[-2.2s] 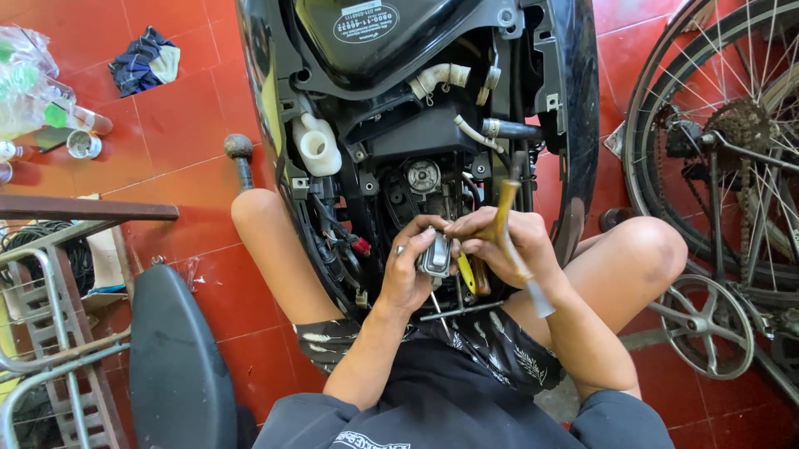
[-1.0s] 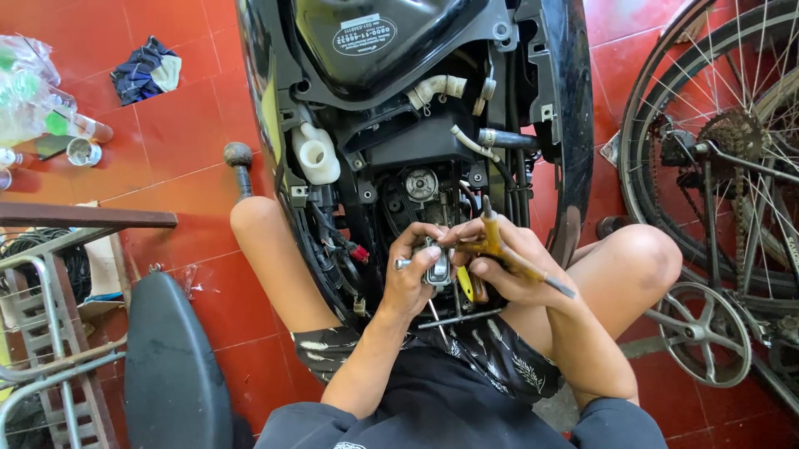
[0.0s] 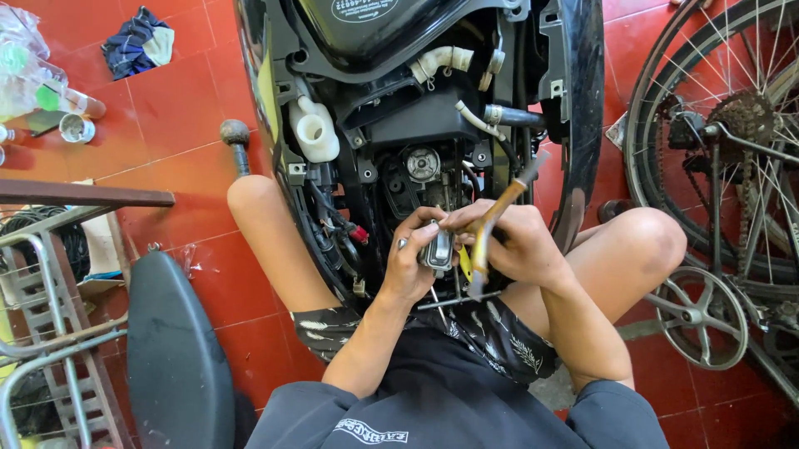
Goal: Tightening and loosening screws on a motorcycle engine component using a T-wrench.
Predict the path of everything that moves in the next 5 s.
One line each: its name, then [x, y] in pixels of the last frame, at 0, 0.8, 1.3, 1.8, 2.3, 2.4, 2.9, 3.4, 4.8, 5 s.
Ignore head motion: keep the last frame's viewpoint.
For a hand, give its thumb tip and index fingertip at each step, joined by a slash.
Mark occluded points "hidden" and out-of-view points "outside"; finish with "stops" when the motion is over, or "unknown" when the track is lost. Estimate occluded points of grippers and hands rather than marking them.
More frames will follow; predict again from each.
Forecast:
yellow-brown three-way socket wrench: [487, 222] [495, 231] [484, 219] [486, 219] [485, 202] [484, 205] [472, 230] [474, 234] [479, 261] [481, 266]
metal reed valve body: [437, 248] [435, 251] [439, 248] [439, 250] [440, 245] [431, 241] [395, 243] [383, 254] [389, 258] [386, 261]
left hand: [431, 225]/[442, 220] [432, 226]/[442, 220] [439, 223]/[447, 216] [442, 228]/[447, 221] [438, 223]/[444, 217] [431, 220]/[438, 215] [380, 210]/[411, 213] [396, 253]/[407, 211] [383, 248]/[417, 225] [370, 257]/[418, 226]
right hand: [459, 233]/[456, 224] [464, 240]/[454, 238] [463, 240]/[450, 200] [458, 238]/[458, 229] [443, 224]/[448, 207] [454, 225]/[457, 186] [452, 223]/[447, 218] [455, 236]/[454, 225] [448, 246]/[432, 237] [448, 249]/[432, 240]

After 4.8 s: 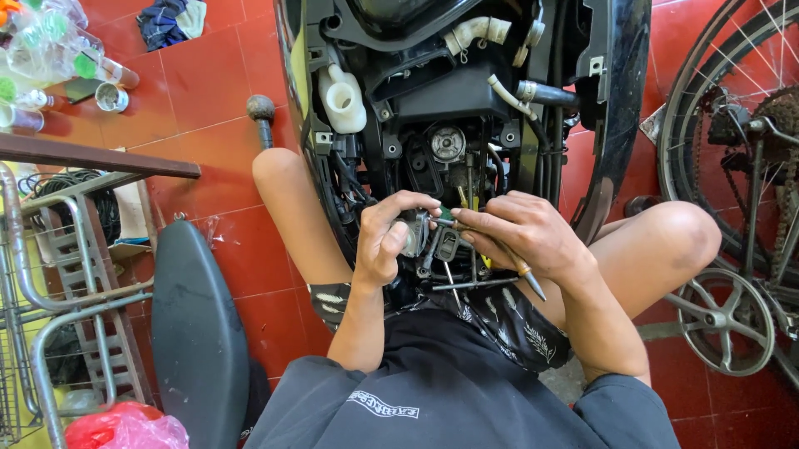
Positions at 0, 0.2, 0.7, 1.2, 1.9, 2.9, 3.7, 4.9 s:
yellow-brown three-way socket wrench: [502, 244] [504, 249] [501, 243] [503, 231] [508, 220] [461, 239] [462, 224] [468, 232]
metal reed valve body: [411, 234] [408, 236] [412, 234] [413, 233] [400, 215] [388, 217] [393, 212] [399, 214]
left hand: [406, 223]/[440, 204] [393, 230]/[441, 205] [424, 234]/[446, 207] [422, 228]/[446, 207] [382, 196]/[412, 176] [361, 186]/[388, 183] [365, 179]/[396, 179] [377, 179]/[406, 184]
right hand: [471, 227]/[455, 217] [470, 230]/[454, 220] [467, 231]/[454, 224] [464, 222]/[455, 224] [477, 217]/[459, 180] [458, 242]/[453, 238] [453, 235]/[450, 239] [466, 244]/[452, 232]

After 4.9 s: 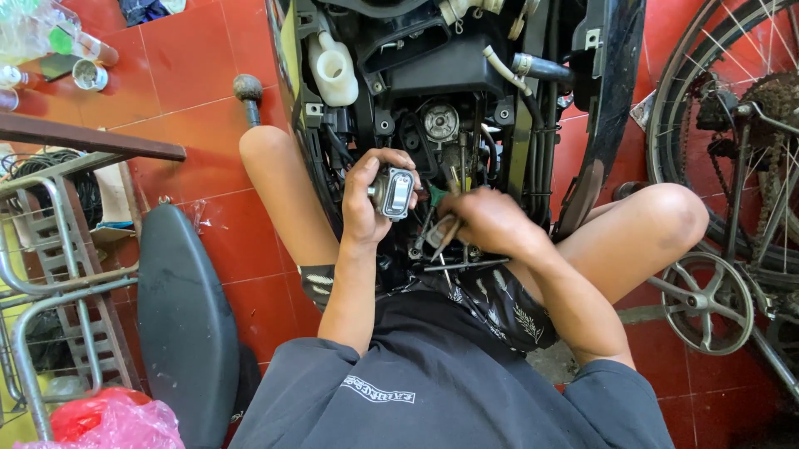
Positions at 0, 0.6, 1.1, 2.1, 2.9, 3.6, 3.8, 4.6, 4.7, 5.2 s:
yellow-brown three-way socket wrench: [462, 215] [494, 194] [498, 194] [498, 194] [505, 201] [512, 192] [504, 193] [505, 185] [505, 184] [495, 183]
metal reed valve body: [395, 193] [440, 219] [447, 217] [444, 215] [432, 226] [434, 225] [431, 215] [439, 213] [440, 216] [443, 208]
grey metal valve cover with spout: [441, 232] [462, 182] [458, 179] [457, 175] [457, 192] [457, 191] [448, 178] [443, 168] stops
left hand: [372, 157]/[401, 163] [458, 203]/[460, 163] [443, 184]/[468, 183] [443, 180]/[464, 190] [445, 181]/[456, 206] [442, 188]/[458, 206] [435, 171]/[455, 190] [423, 173]/[445, 164] [427, 175]/[450, 168] [424, 169]/[446, 164]
right hand: [460, 227]/[446, 215] [474, 181]/[466, 159] [478, 183]/[466, 162] [474, 189]/[472, 179] [490, 210]/[474, 206] [479, 198]/[492, 189] [475, 191]/[472, 178] [466, 179]/[471, 169] stops

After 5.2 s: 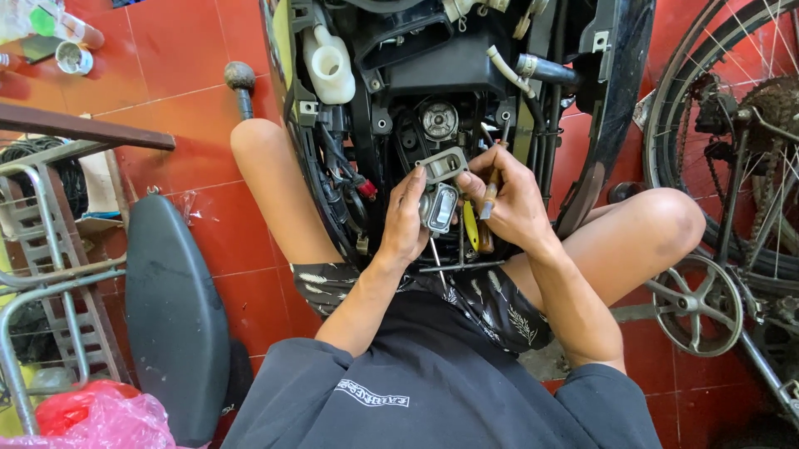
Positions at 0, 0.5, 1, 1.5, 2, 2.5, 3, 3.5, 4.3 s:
yellow-brown three-way socket wrench: [493, 185] [508, 188] [455, 234] [525, 219] [489, 231] [493, 224] [508, 213] [495, 218] [506, 223]
metal reed valve body: [439, 208] [449, 195] [426, 205] [448, 194] [437, 204] [434, 201] [434, 200] [432, 200] [424, 201]
grey metal valve cover with spout: [442, 165] [451, 166] [456, 173] [474, 180] [441, 191] [438, 189] [442, 190] [439, 187] [430, 189]
left hand: [421, 168]/[443, 163] [397, 165]/[437, 149] [414, 161]/[445, 156] [417, 172]/[453, 143] [427, 172]/[450, 156] [419, 165]/[443, 157] [380, 166]/[446, 154] [424, 176]/[443, 154] [409, 174]/[431, 157]
right hand: [460, 178]/[470, 173] [467, 182]/[480, 176] [452, 215]/[445, 223] [496, 188]/[499, 185] [465, 218]/[459, 213] [456, 210]/[456, 206] [460, 195]/[469, 193] [453, 199]/[458, 197] [460, 201]/[466, 201]

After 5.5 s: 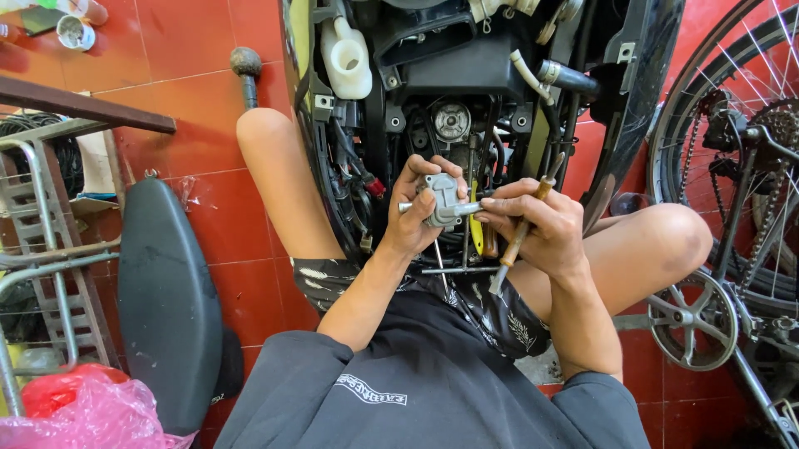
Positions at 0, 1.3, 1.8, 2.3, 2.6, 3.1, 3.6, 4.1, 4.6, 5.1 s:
yellow-brown three-way socket wrench: [524, 227] [526, 227] [501, 235] [487, 236] [495, 230] [498, 226] [501, 226] [504, 221] [523, 216] [511, 221]
metal reed valve body: [436, 210] [437, 208] [432, 194] [433, 190] [437, 192] [435, 197] [434, 197] [433, 196] [424, 191] [428, 198]
grey metal valve cover with spout: [444, 198] [447, 198] [440, 183] [442, 178] [446, 180] [444, 185] [441, 184] [442, 184] [425, 175] [429, 181]
left hand: [428, 195]/[435, 172] [429, 192]/[441, 168] [424, 177]/[433, 156] [424, 172]/[433, 151] [429, 171]/[438, 152] [427, 178]/[433, 157] [423, 179]/[425, 158] [426, 180]/[424, 160] [406, 165]/[419, 141] [409, 172]/[420, 150]
right hand: [481, 208]/[484, 204] [479, 213]/[486, 208] [477, 208]/[470, 208] [475, 203]/[457, 201] [482, 198]/[464, 200] [463, 202]/[470, 199] [468, 198]/[470, 198] [468, 194]/[471, 194] [488, 189]/[486, 185] [474, 194]/[479, 177]

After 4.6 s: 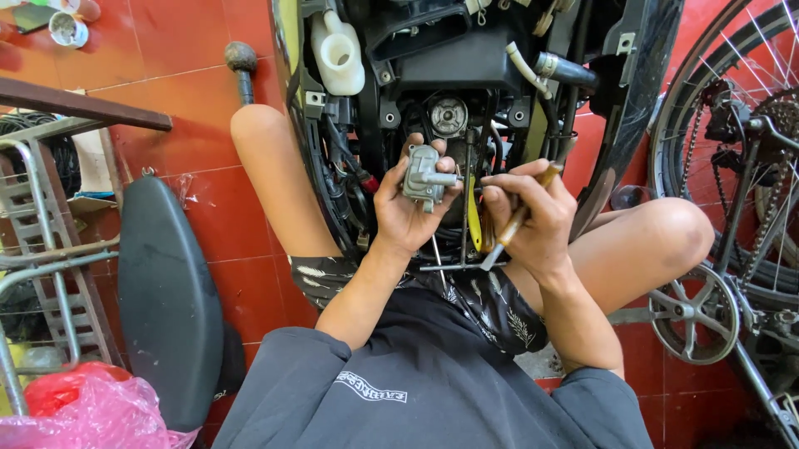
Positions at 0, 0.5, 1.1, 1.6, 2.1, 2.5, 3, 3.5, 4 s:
yellow-brown three-way socket wrench: [522, 212] [509, 217] [505, 219] [467, 233] [454, 224] [458, 226] [568, 207] [531, 200] [525, 203]
metal reed valve body: [422, 187] [426, 195] [431, 194] [434, 189] [441, 190] [444, 190] [470, 229] [470, 227] [463, 219]
grey metal valve cover with spout: [423, 171] [427, 177] [432, 176] [433, 170] [454, 174] [456, 174] [487, 225] [485, 226] [478, 222]
left hand: [403, 162]/[417, 137] [406, 169]/[418, 146] [412, 168]/[422, 146] [409, 162]/[426, 138] [389, 170]/[445, 143] [400, 174]/[447, 147] [469, 209]/[499, 199] [469, 202]/[485, 191] [475, 203]/[482, 191]
right hand: [486, 185]/[484, 181] [472, 190]/[477, 173] [468, 194]/[471, 190] [434, 231]/[434, 218] [449, 211]/[447, 224] [452, 212]/[445, 226] [519, 202]/[517, 194] [491, 202]/[489, 197] [491, 196]/[492, 191]

